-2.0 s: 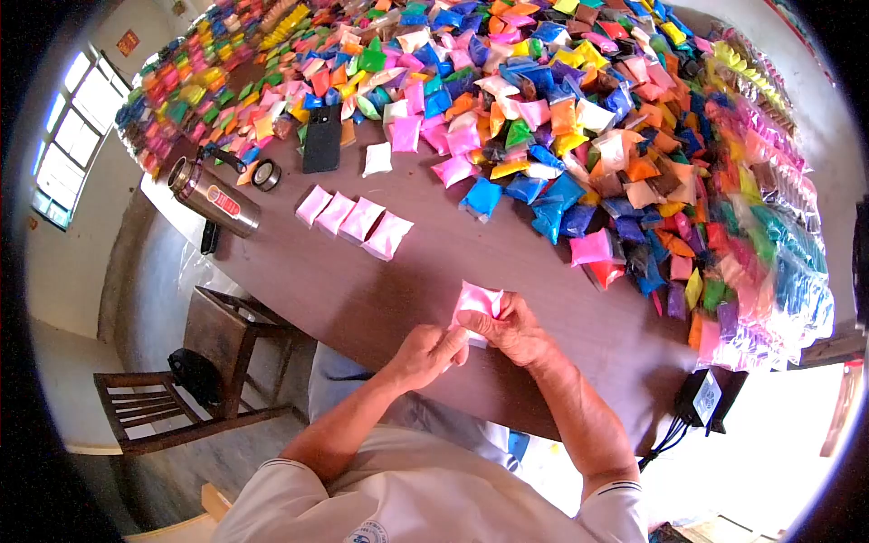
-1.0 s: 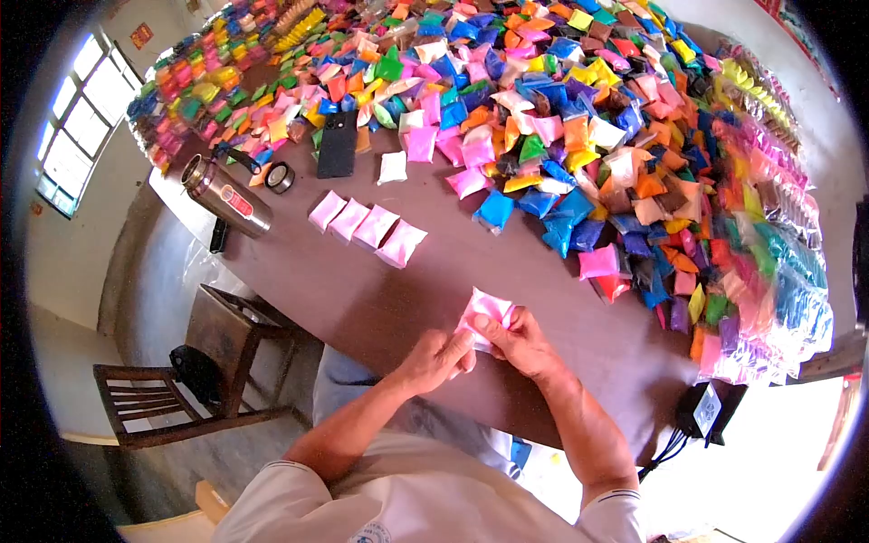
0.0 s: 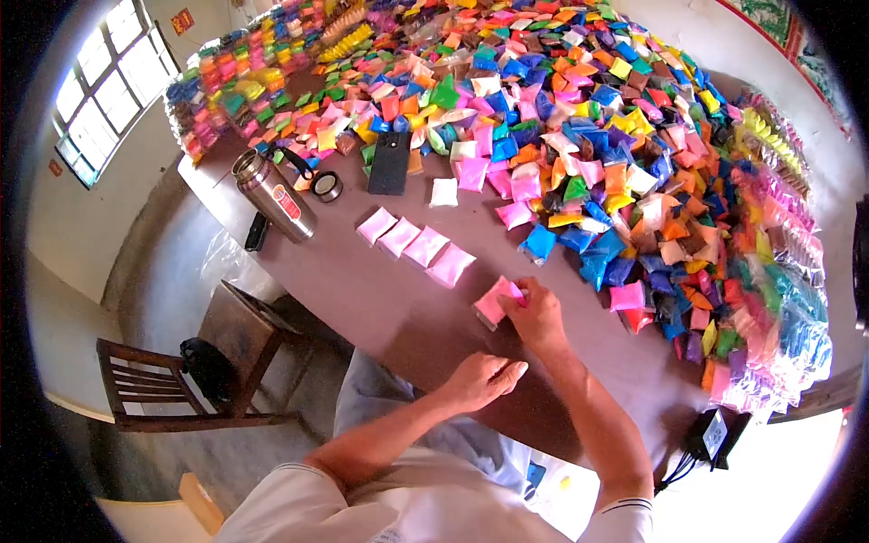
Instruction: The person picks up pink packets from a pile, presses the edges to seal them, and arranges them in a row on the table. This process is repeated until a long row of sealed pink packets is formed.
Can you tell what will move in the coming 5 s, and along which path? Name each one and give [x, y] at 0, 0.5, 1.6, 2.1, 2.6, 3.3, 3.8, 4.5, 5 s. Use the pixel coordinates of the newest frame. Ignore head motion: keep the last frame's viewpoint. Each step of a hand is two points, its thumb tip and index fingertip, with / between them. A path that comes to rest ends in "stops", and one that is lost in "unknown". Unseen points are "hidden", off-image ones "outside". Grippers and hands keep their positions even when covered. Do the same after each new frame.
light pink packet: [497, 301] [474, 271] stops
light pink packet: hidden hidden [713, 314] [544, 350] [527, 351] [522, 348] [523, 346] stops
small hot pink tool: [517, 292] hidden hidden [580, 330] [553, 337] [558, 332] [558, 330] [558, 337] [555, 343]
right hand: [504, 298]/[517, 285] [480, 264]/[486, 253] [715, 306]/[714, 313] [569, 328]/[559, 337] [525, 351]/[519, 354] [532, 337]/[523, 338] [531, 340]/[523, 341] [528, 344]/[520, 343] [522, 347]/[513, 350]

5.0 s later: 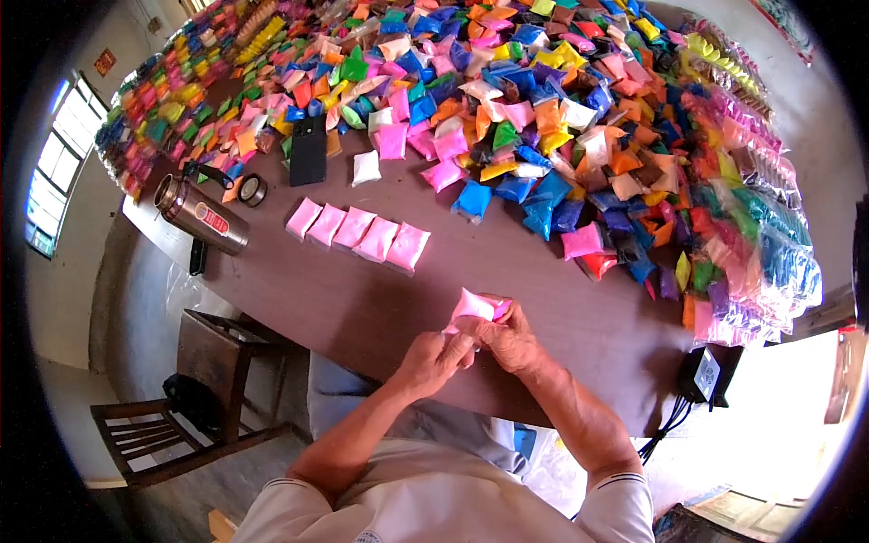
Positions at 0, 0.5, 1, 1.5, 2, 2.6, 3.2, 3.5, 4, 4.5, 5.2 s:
small hot pink tool: [501, 310] [510, 295] [509, 298] [506, 305] [510, 304] [510, 302] [512, 295] [510, 300] [508, 302] [513, 301] [506, 303]
left hand: [471, 335]/[463, 362] [457, 329]/[456, 361] [452, 331]/[458, 365] [467, 338]/[462, 365] [465, 336]/[460, 367] [463, 335]/[458, 369] [455, 325]/[453, 366] [458, 329]/[452, 370] [461, 329]/[455, 368] [460, 330]/[454, 367] [465, 334]/[458, 372]
right hand: [463, 320]/[456, 325] [486, 315]/[482, 315] [470, 327]/[471, 303] [467, 317]/[472, 321] [473, 314]/[467, 310] [482, 307]/[470, 316] [483, 303]/[487, 320] [475, 311]/[476, 323] [474, 317]/[474, 325] [478, 305]/[481, 323] [473, 312]/[467, 316]

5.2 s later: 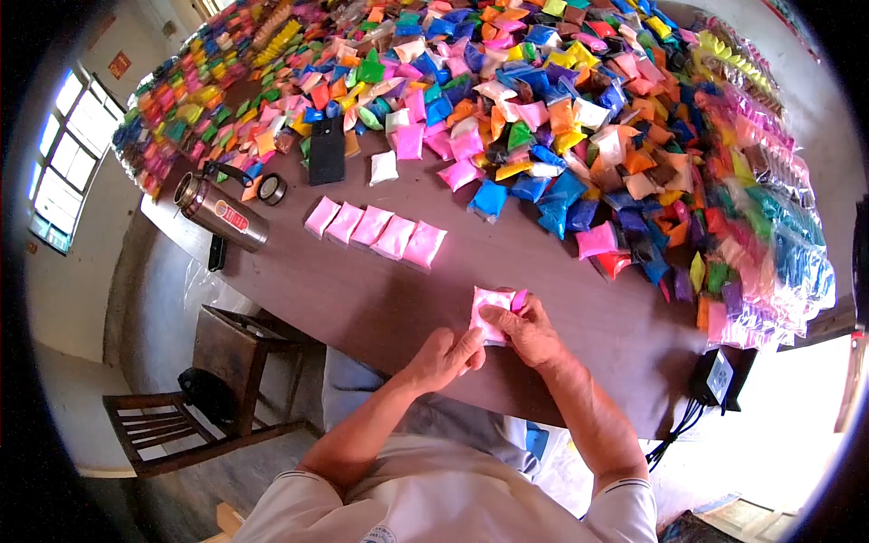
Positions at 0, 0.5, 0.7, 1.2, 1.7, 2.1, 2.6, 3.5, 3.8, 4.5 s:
light pink packet: [492, 314] [493, 313] [494, 314] [501, 316] [496, 314] [496, 312] [490, 307] [495, 319] [486, 315] [469, 300]
small hot pink tool: [519, 300] [527, 297] [527, 298] [530, 299] [535, 288] [534, 294] [528, 296] [519, 308] [522, 306] [512, 293]
left hand: [478, 331]/[471, 368] [481, 331]/[471, 367] [482, 332]/[472, 366] [487, 331]/[474, 366] [485, 330]/[474, 364] [482, 329]/[472, 365] [474, 322]/[465, 363] [488, 333]/[485, 356] [481, 332]/[478, 360] [477, 337]/[468, 365]
right hand: [486, 309]/[480, 313] [490, 303]/[485, 296] [492, 302]/[484, 295] [494, 298]/[487, 296] [512, 289]/[493, 294] [498, 301]/[486, 297] [501, 312]/[490, 310] [480, 321]/[483, 319] [488, 316]/[483, 315] [481, 295]/[483, 295]

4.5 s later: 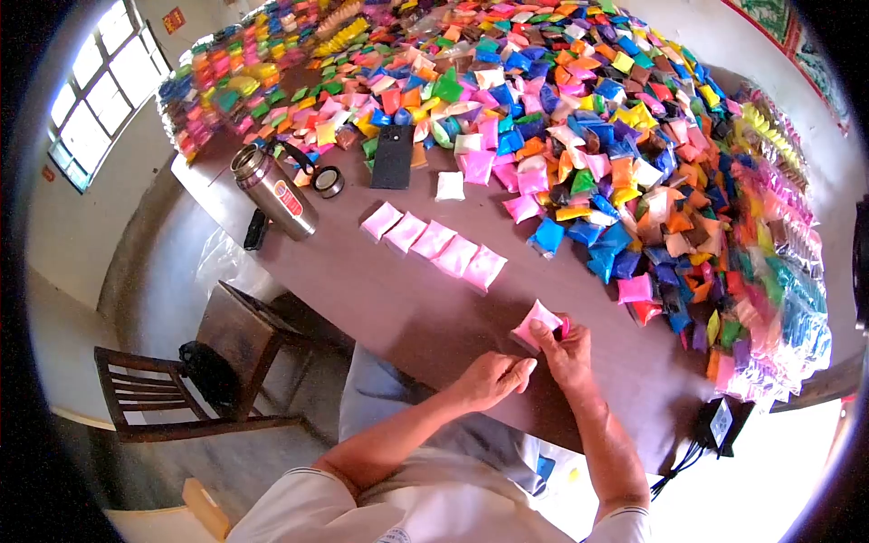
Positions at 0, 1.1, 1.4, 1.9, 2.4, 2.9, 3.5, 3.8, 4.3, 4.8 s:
light pink packet: [538, 326] [510, 284] [509, 285] [496, 271] stops
small hot pink tool: [565, 326] [518, 290] [518, 292] [413, 273] [435, 254] [461, 275] [491, 299] [506, 292] [520, 293] [532, 283]
left hand: [532, 361]/[515, 386] [524, 369]/[508, 388] [522, 372]/[508, 389] [508, 363]/[499, 390] [511, 372]/[500, 394] [512, 376]/[499, 396] [515, 376]/[500, 396] [514, 375]/[502, 397] [516, 375]/[504, 397] [535, 365]/[516, 389]
right hand: [538, 323]/[537, 324] [509, 287]/[515, 279] [515, 288]/[516, 275] [418, 269]/[407, 248] [440, 259]/[433, 235] [470, 250]/[465, 232] [499, 295]/[490, 266] [507, 287]/[506, 256] [527, 293]/[529, 281] [535, 285]/[541, 278]

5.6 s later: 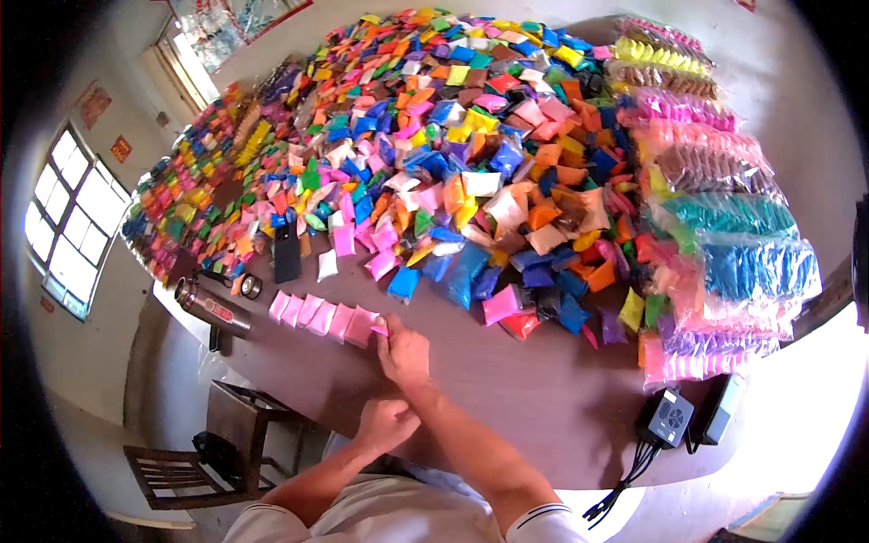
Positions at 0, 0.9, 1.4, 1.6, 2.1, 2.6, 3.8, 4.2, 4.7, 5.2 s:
light pink packet: [430, 198] [430, 198] [430, 198] [427, 199] [433, 192] [407, 380] [396, 392] [378, 387] [375, 385] [377, 379]
small hot pink tool: [379, 329] [418, 296] hidden hidden hidden [415, 381] [393, 380] [383, 379] [383, 374] [383, 362]
left hand: [414, 413]/[405, 417] [417, 423]/[406, 426] [398, 424]/[384, 428] [399, 423]/[385, 426] [391, 422]/[379, 426] [382, 415]/[391, 422] [376, 414]/[385, 423] [352, 398]/[365, 414] [348, 395]/[360, 413] [339, 384]/[353, 412]
right hand: [379, 330]/[385, 323] [404, 293]/[405, 302] [408, 205]/[417, 193] [412, 202]/[424, 192] [416, 197]/[430, 194] [400, 391]/[400, 388] [371, 389]/[372, 390] [358, 391]/[359, 391] [357, 384]/[355, 379] [359, 382]/[360, 372]

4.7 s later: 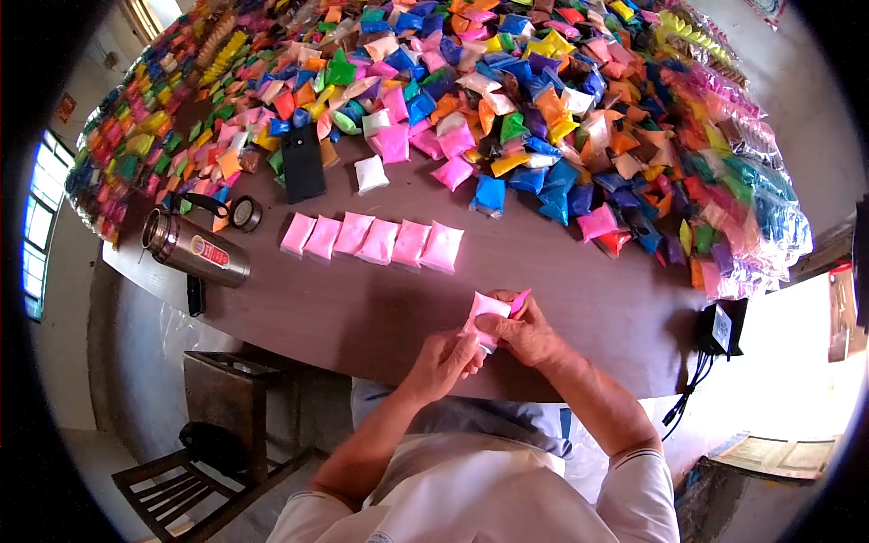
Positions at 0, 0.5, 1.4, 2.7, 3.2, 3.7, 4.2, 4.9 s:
small hot pink tool: [520, 301] [525, 286] [510, 315] [516, 307] [516, 310] [513, 309] [516, 314] [538, 292]
right hand: [483, 320]/[474, 315] [499, 317]/[480, 305] [479, 314]/[474, 325] [488, 305]/[481, 321] [483, 315]/[479, 322] [483, 308]/[476, 311] [489, 309]/[486, 307] [537, 292]/[527, 303]

